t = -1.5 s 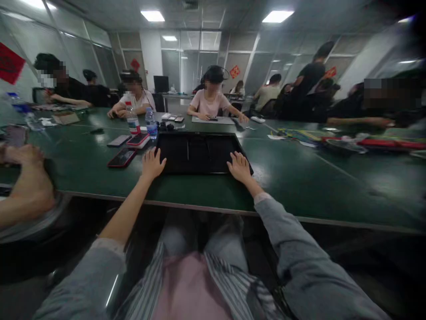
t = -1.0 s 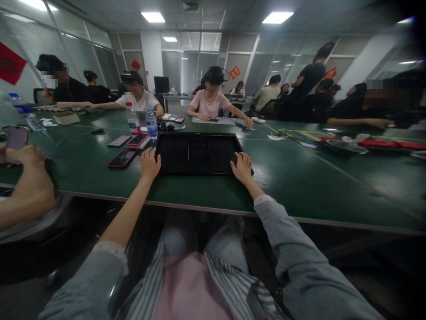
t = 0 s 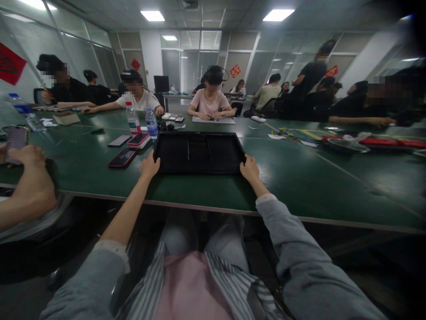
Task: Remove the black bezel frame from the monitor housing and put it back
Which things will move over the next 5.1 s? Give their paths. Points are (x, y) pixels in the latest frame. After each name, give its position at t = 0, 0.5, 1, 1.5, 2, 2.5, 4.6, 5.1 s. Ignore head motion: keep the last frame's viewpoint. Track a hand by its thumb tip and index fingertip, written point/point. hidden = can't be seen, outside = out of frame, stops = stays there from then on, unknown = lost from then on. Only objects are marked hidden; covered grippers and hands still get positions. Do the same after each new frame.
black rectangular bezel frame: (199, 152) (199, 152) (199, 152) (199, 152) (199, 152) (199, 152) (317, 141) (249, 127)
black monitor back housing: (199, 153) (199, 153) (199, 153) (199, 153) (199, 153) (199, 153) (307, 157) (307, 157)
right hand: (243, 163)/(246, 156) (243, 163)/(246, 156) (243, 163)/(246, 156) (243, 163)/(246, 156) (243, 163)/(246, 155) (243, 163)/(245, 157) (324, 168)/(360, 167) (266, 149)/(279, 137)

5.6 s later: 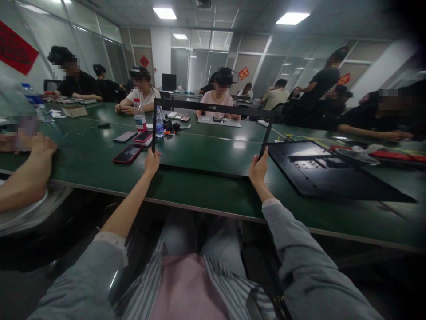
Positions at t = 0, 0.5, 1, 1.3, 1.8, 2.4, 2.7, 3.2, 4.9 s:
black rectangular bezel frame: (210, 140) (202, 153) (201, 153) (203, 152) (202, 153) (201, 156) stops
left hand: (156, 151)/(155, 147) (157, 156)/(160, 159) (157, 156)/(160, 159) (157, 156)/(160, 159) (157, 156)/(160, 158) (158, 158)/(157, 158) (159, 159)/(158, 158) (159, 161)/(159, 159) (175, 167)/(168, 165)
right hand: (255, 157)/(263, 149) (245, 166)/(247, 161) (246, 167)/(248, 161) (246, 167)/(248, 162) (245, 167)/(247, 161) (246, 167)/(245, 162) stops

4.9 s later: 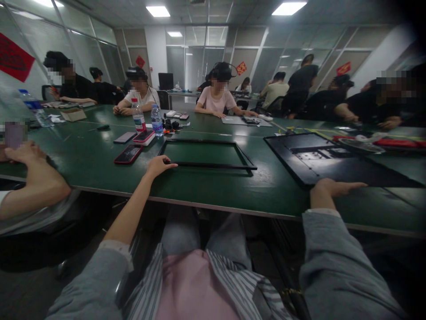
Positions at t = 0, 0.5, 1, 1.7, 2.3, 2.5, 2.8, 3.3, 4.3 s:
black rectangular bezel frame: (203, 154) (208, 135) (206, 113) (211, 144) (208, 149) stops
black monitor back housing: hidden hidden (247, 148) (206, 151) stops
left hand: (177, 165)/(170, 164) (174, 155)/(168, 156) (170, 149)/(165, 152) (177, 160)/(170, 157) (178, 164)/(172, 162) (173, 155)/(171, 160) (163, 155)/(158, 151) (162, 154)/(160, 150) (159, 156)/(157, 153)

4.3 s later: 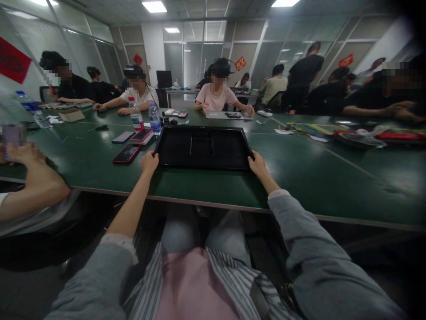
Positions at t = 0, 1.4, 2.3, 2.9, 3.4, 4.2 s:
left hand: (157, 155)/(155, 152) (157, 152)/(154, 153) (157, 153)/(153, 153) (160, 150)/(154, 144) (168, 155)/(164, 148) (153, 151)/(150, 150)
right hand: (248, 156)/(249, 150) (247, 154)/(249, 151) (247, 155)/(249, 150) (251, 153)/(256, 147) (238, 157)/(243, 148) (243, 160)/(247, 153)

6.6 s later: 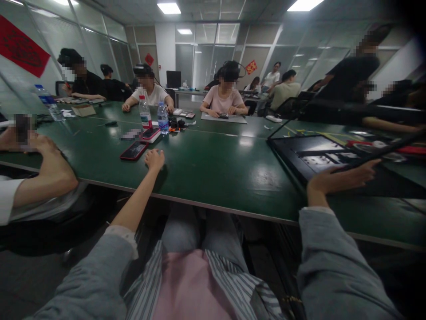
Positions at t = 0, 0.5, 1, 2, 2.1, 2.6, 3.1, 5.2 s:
black rectangular bezel frame: hidden hidden (221, 132) (210, 150) (210, 151) (209, 152) (209, 156) (214, 131)
black monitor back housing: (330, 161) (330, 161) (330, 161) (330, 161) (330, 161) (330, 161) (330, 161) (289, 152)
left hand: (162, 152)/(158, 151) (162, 149)/(159, 150) (164, 148)/(164, 149) (166, 153)/(164, 156) (167, 154)/(164, 156) (166, 155)/(163, 156) (166, 156)/(164, 156) (178, 152)/(173, 152)

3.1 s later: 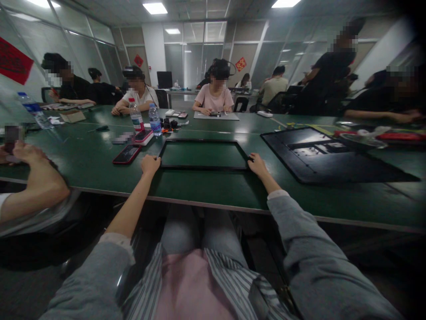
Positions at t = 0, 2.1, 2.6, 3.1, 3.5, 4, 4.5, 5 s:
black rectangular bezel frame: (202, 155) (205, 130) (207, 126) (203, 139) (206, 145) stops
black monitor back housing: (315, 153) (278, 146) (209, 148) (203, 149) stops
left hand: (160, 158)/(157, 158) (170, 153)/(166, 154) (170, 153)/(165, 152) (175, 158)/(170, 156) (175, 162)/(171, 159) (173, 160)/(168, 153) (160, 157)/(158, 151) (161, 156)/(160, 153)
right hand: (248, 161)/(248, 153) (288, 165)/(313, 161) (247, 160)/(247, 150) (250, 149)/(252, 150) (252, 157)/(253, 153) (248, 161)/(250, 157) (251, 159)/(251, 154) (252, 157)/(253, 153)

